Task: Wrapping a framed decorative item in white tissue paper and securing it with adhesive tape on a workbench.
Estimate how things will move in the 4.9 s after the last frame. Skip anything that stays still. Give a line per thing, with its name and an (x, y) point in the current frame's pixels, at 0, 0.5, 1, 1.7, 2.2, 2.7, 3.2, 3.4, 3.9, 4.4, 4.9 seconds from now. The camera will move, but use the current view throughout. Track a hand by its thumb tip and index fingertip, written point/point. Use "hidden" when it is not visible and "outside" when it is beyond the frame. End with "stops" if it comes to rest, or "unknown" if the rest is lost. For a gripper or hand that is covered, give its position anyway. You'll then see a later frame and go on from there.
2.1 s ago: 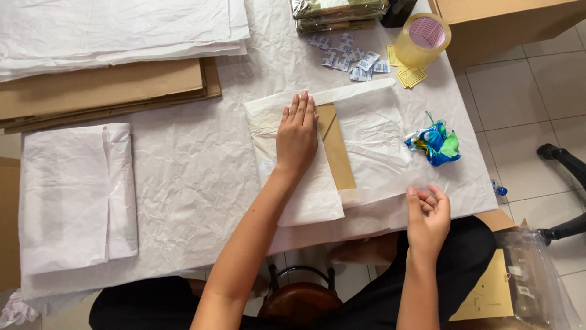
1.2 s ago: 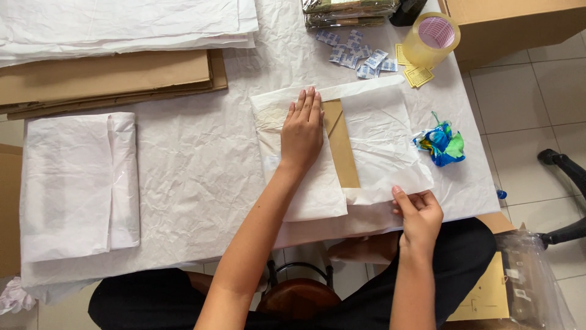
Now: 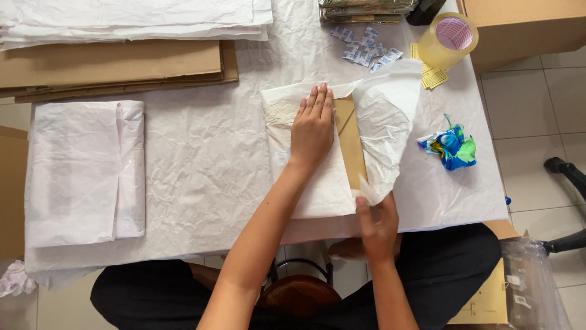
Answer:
frame wrapped in white tissue paper: (330, 149) (325, 152) (321, 153) (318, 152) (321, 155) (324, 155) (322, 154) (322, 154) (314, 156) (317, 155) (322, 160)
left hand: (332, 111)/(331, 91) (333, 110)/(330, 90) (331, 108)/(331, 92) (324, 109)/(323, 116) (324, 111)/(323, 114) (306, 102)/(289, 86) (314, 87)/(301, 86) (307, 87)/(297, 78) (310, 114)/(316, 106) (310, 108)/(311, 108) (296, 108)/(289, 104)
right hand: (358, 195)/(377, 174) (348, 198)/(358, 174) (329, 210)/(319, 195) (319, 217)/(316, 203) (344, 84)/(344, 80) (314, 81)/(322, 81) (315, 80)/(321, 81) (314, 79)/(321, 80) (316, 137)/(315, 131) (363, 205)/(338, 198) (350, 208)/(352, 205)

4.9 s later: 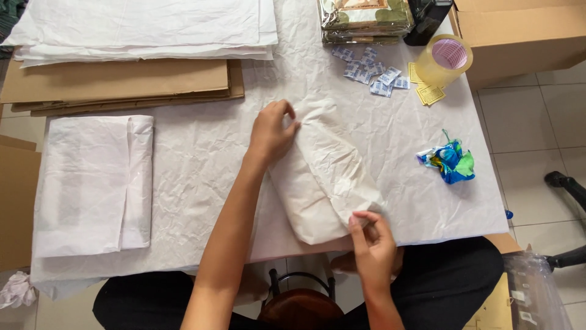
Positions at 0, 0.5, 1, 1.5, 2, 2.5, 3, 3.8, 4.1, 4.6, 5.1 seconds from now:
frame wrapped in white tissue paper: (323, 172) (323, 185) (322, 187) (321, 184) (321, 183) stops
left hand: (298, 123)/(292, 119) (268, 181)/(253, 182) (263, 185)/(259, 193) (329, 225)/(338, 211) (328, 221)/(338, 201) (331, 220)/(334, 195) (331, 223)/(323, 188) (316, 202)/(321, 187) (319, 205)/(320, 192) (322, 205)/(326, 193) (319, 203)/(325, 191)
right hand: (351, 219)/(353, 217) (379, 183)/(393, 184) (388, 184)/(391, 183) (377, 201)/(371, 182) (356, 192)/(357, 181) (332, 195)/(336, 179) (331, 186)/(320, 172) (329, 194)/(321, 189) (341, 197)/(334, 196) (458, 15)/outside outside

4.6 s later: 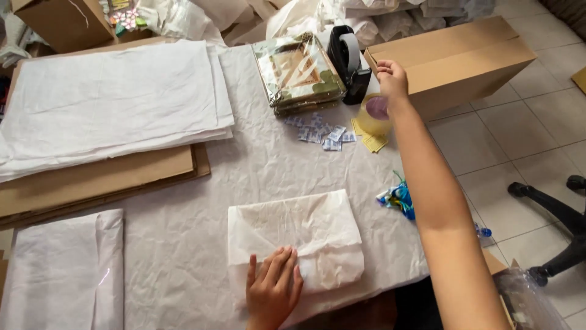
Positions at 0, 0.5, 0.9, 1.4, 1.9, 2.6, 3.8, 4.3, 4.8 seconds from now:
piece of clear tape: hidden (363, 59) (367, 55) (364, 66) (365, 72) (308, 223) (295, 256) stops
left hand: (296, 266)/(297, 253) (292, 265)/(296, 252) (293, 264)/(297, 252) (293, 263)/(297, 252) (293, 265)/(296, 252) (292, 269)/(292, 254) (286, 267)/(293, 253) (274, 271)/(279, 256) (236, 273)/(238, 267)
right hand: (381, 77)/(377, 64) (362, 64)/(367, 57) (370, 61)/(377, 58) (370, 72)/(378, 70) (365, 75)/(373, 72) (306, 219)/(308, 189) (298, 261)/(316, 219) (323, 281)/(314, 273) (338, 235)/(347, 231)

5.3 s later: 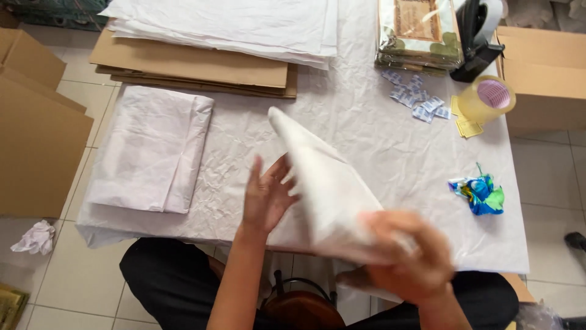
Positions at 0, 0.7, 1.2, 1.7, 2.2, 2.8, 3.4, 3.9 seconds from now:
frame wrapped in white tissue paper: (334, 191) (272, 188) (145, 155) (118, 146) (121, 143) (139, 140) (146, 144) (146, 144)
left hand: (258, 157)/(291, 155) (240, 173)/(259, 161) (130, 134)/(133, 119) (103, 122)/(105, 107) (110, 119)/(113, 102) (113, 120)/(113, 104) (302, 167)/(298, 142) (304, 162)/(301, 137)
right hand: (341, 275)/(370, 232) (329, 205)/(319, 201) (211, 179)/(209, 173) (173, 182)/(185, 169) (172, 181)/(192, 149) (185, 177)/(195, 151) (330, 176)/(333, 154) (345, 80)/(345, 75)

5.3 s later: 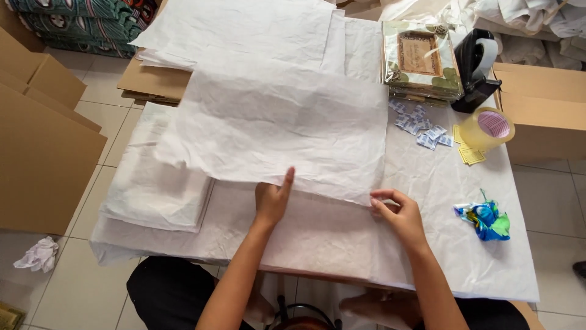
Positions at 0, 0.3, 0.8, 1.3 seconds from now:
flat white tissue paper sheet: (279, 128) (317, 145) (348, 176) (348, 185)
left hand: (295, 182)/(286, 171) (262, 183)/(257, 177) (248, 203)/(238, 228) (247, 205)/(238, 198)
right hand: (371, 202)/(371, 193) (406, 229)/(407, 222) (451, 260)/(448, 253) (466, 244)/(481, 232)

